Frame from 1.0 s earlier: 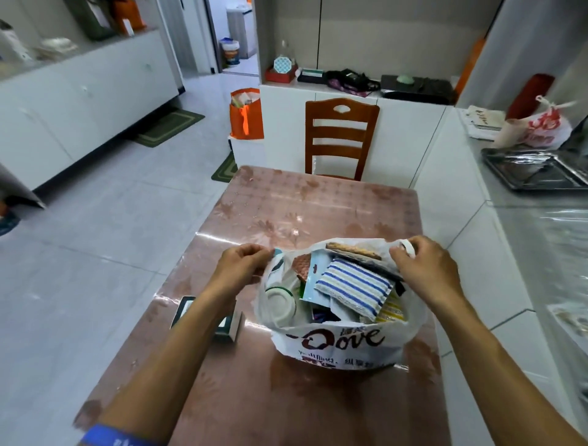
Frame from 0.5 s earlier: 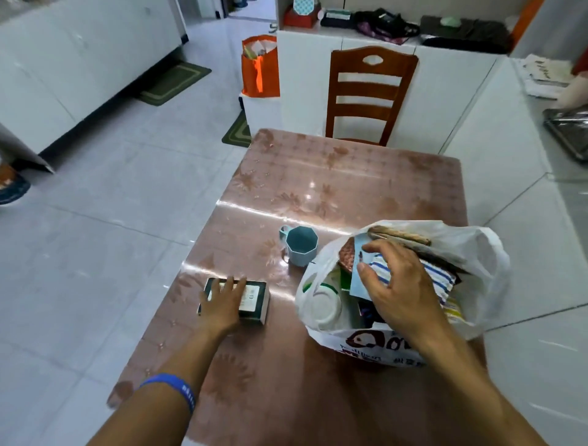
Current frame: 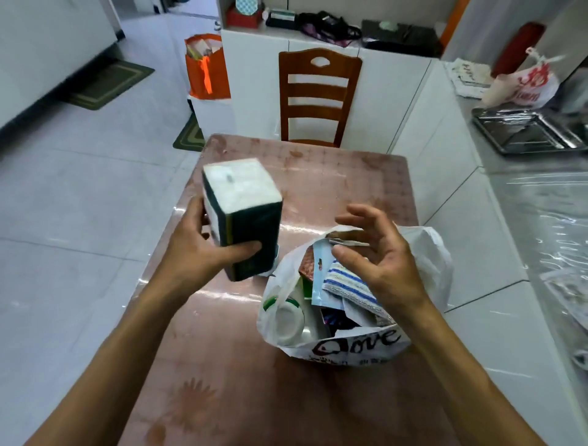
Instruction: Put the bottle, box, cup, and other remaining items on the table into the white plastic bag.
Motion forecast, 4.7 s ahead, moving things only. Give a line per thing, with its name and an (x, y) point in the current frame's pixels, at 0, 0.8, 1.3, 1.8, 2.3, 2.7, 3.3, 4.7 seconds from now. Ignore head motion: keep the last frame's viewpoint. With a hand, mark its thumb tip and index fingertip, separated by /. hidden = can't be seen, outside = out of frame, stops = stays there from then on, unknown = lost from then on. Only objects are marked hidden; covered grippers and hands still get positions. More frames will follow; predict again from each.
white plastic Dove bag: (349, 303) (369, 319) (370, 306) (369, 301) (372, 299) (370, 297) (356, 299) (345, 290)
dark green tissue box: (243, 219) (380, 235) (350, 255) (337, 275) (310, 290) stops
blue and white striped sponge: (356, 288) (356, 288) (356, 288) (356, 288) (356, 288) (356, 288) (356, 288) (329, 262)
left hand: (259, 247)/(226, 195) (289, 226)/(302, 238) (283, 232)/(298, 231) (285, 237)/(301, 235) (286, 237)/(304, 235) (292, 236)/(308, 235) (282, 239)/(298, 237) (257, 255)/(256, 248)
right hand: (331, 251)/(343, 212) (378, 261)/(381, 222) (342, 285)/(361, 225) (327, 293)/(347, 245) (317, 316)/(315, 260) (301, 323)/(290, 276) (413, 252)/(434, 224) (339, 268)/(339, 261)

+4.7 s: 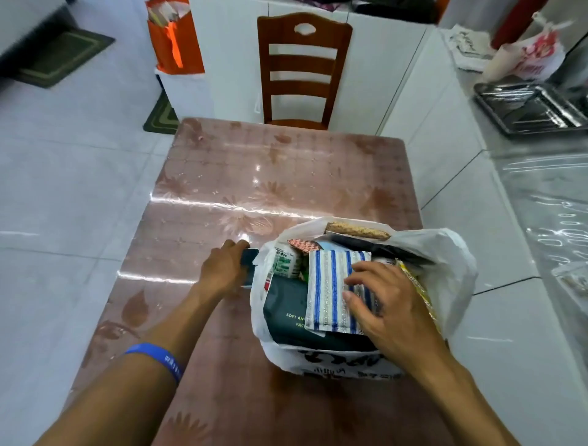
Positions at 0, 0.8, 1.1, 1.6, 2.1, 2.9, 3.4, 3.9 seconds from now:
white plastic Dove bag: (354, 303) (354, 303) (358, 323) (366, 320) (364, 315) (367, 316) (361, 315) (328, 257)
light blue cup: (249, 267) (349, 243) (364, 232) (313, 270) (312, 269) (335, 281) stops
blue and white striped sponge: (338, 291) (372, 316) (372, 316) (372, 316) (372, 316) (387, 304) (386, 296) (386, 296)
left hand: (245, 267)/(244, 257) (296, 268)/(271, 219) (275, 234)/(287, 240) (270, 250)/(283, 238) (293, 257)/(311, 237) (306, 271)/(319, 243) (292, 257)/(299, 248) (263, 120)/(267, 127)
right hand: (348, 294)/(347, 283) (374, 220)/(362, 215) (373, 239)/(399, 214) (313, 283)/(326, 230) (302, 272)/(308, 233) (375, 330)/(370, 288) (468, 256)/(469, 260) (465, 161)/(452, 163)

